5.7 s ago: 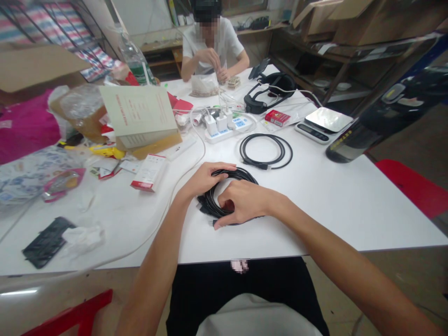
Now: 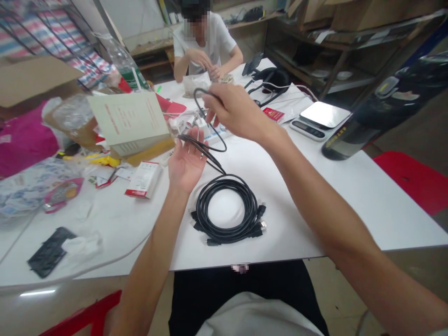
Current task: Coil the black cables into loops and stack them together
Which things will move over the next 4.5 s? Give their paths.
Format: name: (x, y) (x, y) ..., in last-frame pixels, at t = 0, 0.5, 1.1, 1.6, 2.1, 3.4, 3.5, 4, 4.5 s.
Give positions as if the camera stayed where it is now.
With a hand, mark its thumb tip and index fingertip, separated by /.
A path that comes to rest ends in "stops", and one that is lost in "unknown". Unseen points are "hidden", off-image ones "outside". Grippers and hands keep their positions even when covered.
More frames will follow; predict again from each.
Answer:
black cable: (206, 135) (218, 137) (199, 143) (198, 161) (207, 154) (240, 159) (241, 159) (256, 147) (212, 178)
stack of coiled black cables: (227, 210) (227, 210) (227, 210) (227, 210) (227, 210) (227, 210) (227, 211) (223, 187) (218, 189)
left hand: (180, 138)/(190, 129) (178, 143)/(189, 133) (177, 138)/(195, 135) (190, 137)/(202, 141) (236, 173)/(232, 182) (226, 194)/(235, 177) (225, 193)/(238, 178) (219, 170)/(215, 166) (209, 157)/(212, 153)

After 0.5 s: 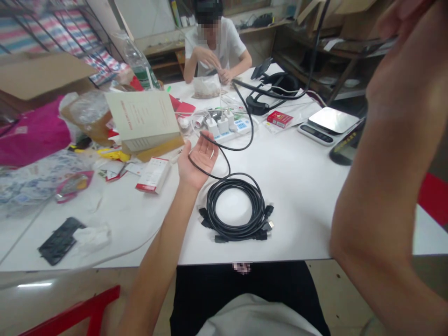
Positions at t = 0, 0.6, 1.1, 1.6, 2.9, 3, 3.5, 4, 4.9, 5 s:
black cable: (231, 135) (220, 139) (211, 158) (222, 151) (253, 158) (254, 158) (271, 146) (223, 175) (228, 186) (227, 187)
stack of coiled black cables: (235, 208) (235, 208) (235, 208) (235, 208) (235, 208) (235, 209) (231, 185) (227, 187) (228, 190) (228, 190)
left hand: (191, 141)/(202, 131) (191, 135)/(208, 133) (204, 134)/(216, 139) (251, 170)/(244, 179) (235, 192)/(244, 176) (233, 191)/(247, 177) (228, 169)/(224, 165) (219, 155)/(222, 152) (227, 168)/(234, 160) (228, 168)/(235, 161)

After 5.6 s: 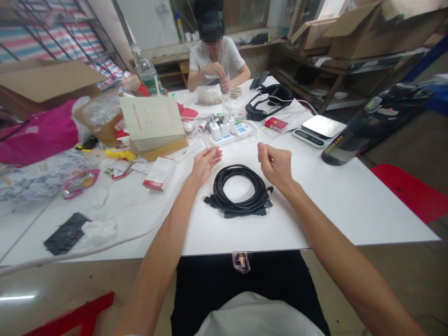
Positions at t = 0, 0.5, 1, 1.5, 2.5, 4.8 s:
black cable: (239, 188) (239, 188) (237, 188) (241, 175) (259, 150) hidden
stack of coiled black cables: (239, 191) (239, 191) (237, 191) (241, 178) (259, 152) (260, 151)
right hand: (260, 146)/(263, 164) (255, 149)/(262, 168) (228, 203)/(241, 188) (232, 201)/(239, 192) (248, 163)/(253, 162) unknown

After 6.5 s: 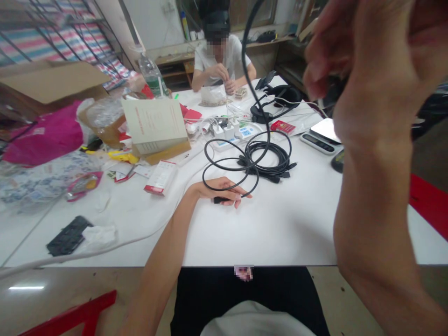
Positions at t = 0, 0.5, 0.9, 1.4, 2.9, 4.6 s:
black cable: (239, 154) (223, 180) (226, 180) (225, 189) (235, 212) (235, 212)
left hand: (241, 201)/(251, 201) (242, 207)/(234, 209) (225, 194)/(225, 196) (220, 169)/(226, 170) (225, 158)/(228, 158) (220, 161)/(227, 157)

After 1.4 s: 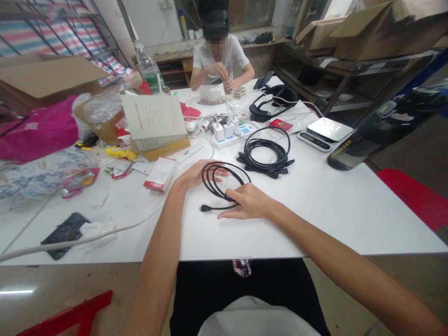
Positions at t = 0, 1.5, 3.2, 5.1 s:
black cable: (225, 185) (235, 207) stops
left hand: (220, 165)/(225, 166) (225, 154)/(227, 155) (220, 157)/(227, 153) (231, 169)/(233, 158)
right hand: (220, 218)/(232, 202) (252, 160)/(256, 173) (252, 161)/(258, 161) (259, 75)/(255, 94)

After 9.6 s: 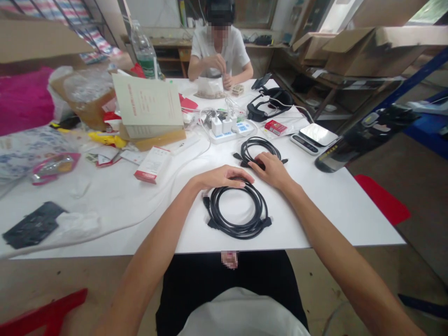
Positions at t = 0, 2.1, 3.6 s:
black cable: (258, 150) (267, 82) (243, 126)
left hand: (247, 189)/(254, 184) (213, 138)/(224, 141) (210, 147)/(215, 144)
right hand: (249, 164)/(254, 164) (289, 40)/(282, 68) (299, 40)/(268, 75)

